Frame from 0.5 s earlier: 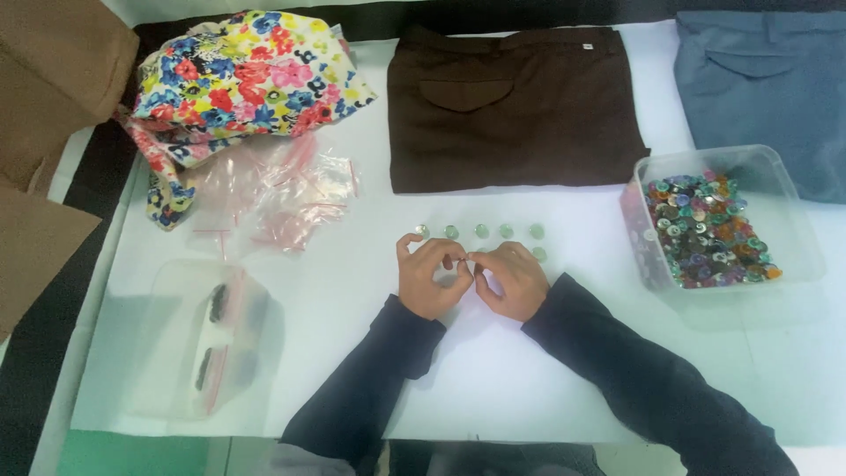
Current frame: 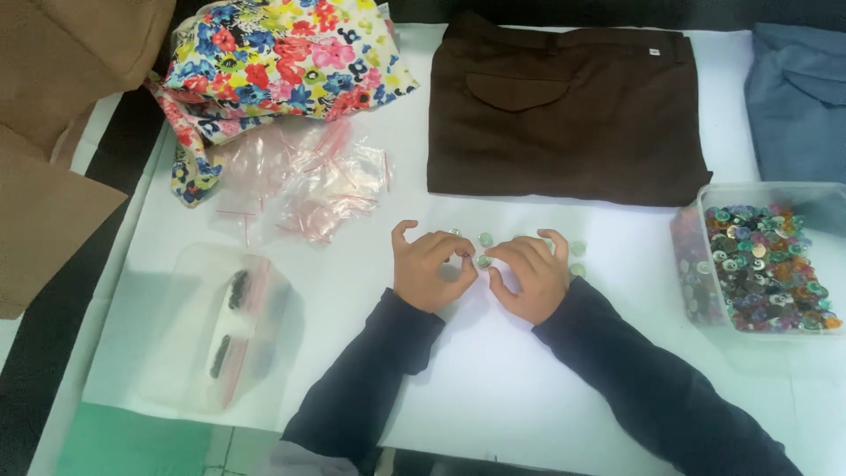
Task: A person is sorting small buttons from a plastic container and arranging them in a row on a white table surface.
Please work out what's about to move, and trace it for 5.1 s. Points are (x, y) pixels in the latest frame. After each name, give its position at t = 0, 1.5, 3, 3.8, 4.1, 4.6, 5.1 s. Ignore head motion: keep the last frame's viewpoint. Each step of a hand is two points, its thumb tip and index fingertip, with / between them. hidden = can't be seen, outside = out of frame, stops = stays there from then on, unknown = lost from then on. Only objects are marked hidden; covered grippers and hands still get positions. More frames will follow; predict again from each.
shiny pale green button: (469, 255) (453, 254) (454, 258) (434, 249) stops
left hand: (468, 257)/(473, 255) (460, 267)/(451, 254) (462, 269)/(452, 247) (390, 273)/(379, 265) (338, 244)/(327, 235) (338, 205)/(330, 189) (345, 206)/(345, 203)
right hand: (489, 265)/(486, 252) (505, 268)/(511, 244) (521, 272)/(515, 268) (445, 300)/(440, 296) (376, 270)/(367, 252) (351, 208)/(351, 179) (355, 212)/(344, 194)

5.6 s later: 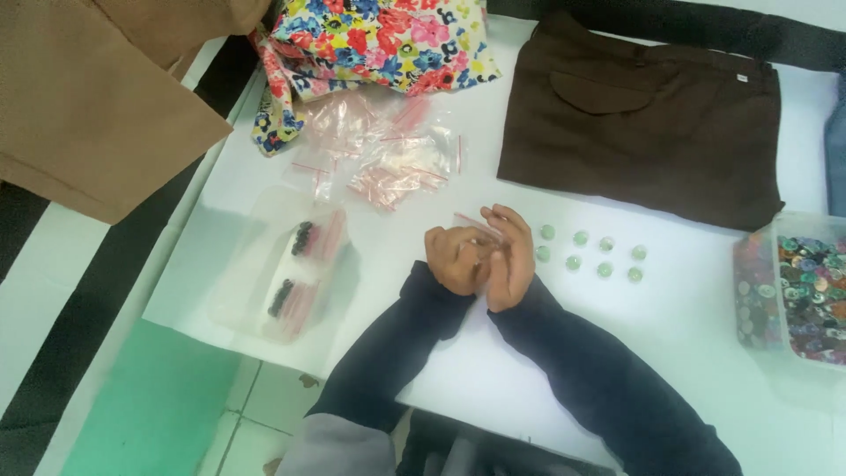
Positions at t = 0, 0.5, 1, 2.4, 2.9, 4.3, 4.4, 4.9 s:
small clear zip bag with red seal: (478, 233) (608, 285) (614, 257) (596, 279) stops
left hand: (505, 256)/(496, 260) (610, 292)/(614, 291) (585, 265)/(585, 245) (607, 280)/(614, 244) (605, 281)/(611, 248) (590, 268)/(610, 247) stops
right hand: (502, 248)/(494, 222) (634, 286)/(611, 273) (655, 264)/(647, 259) (602, 274)/(601, 279) (596, 279)/(613, 270) (593, 276)/(596, 272) (597, 276)/(599, 274) (603, 286)/(598, 288)

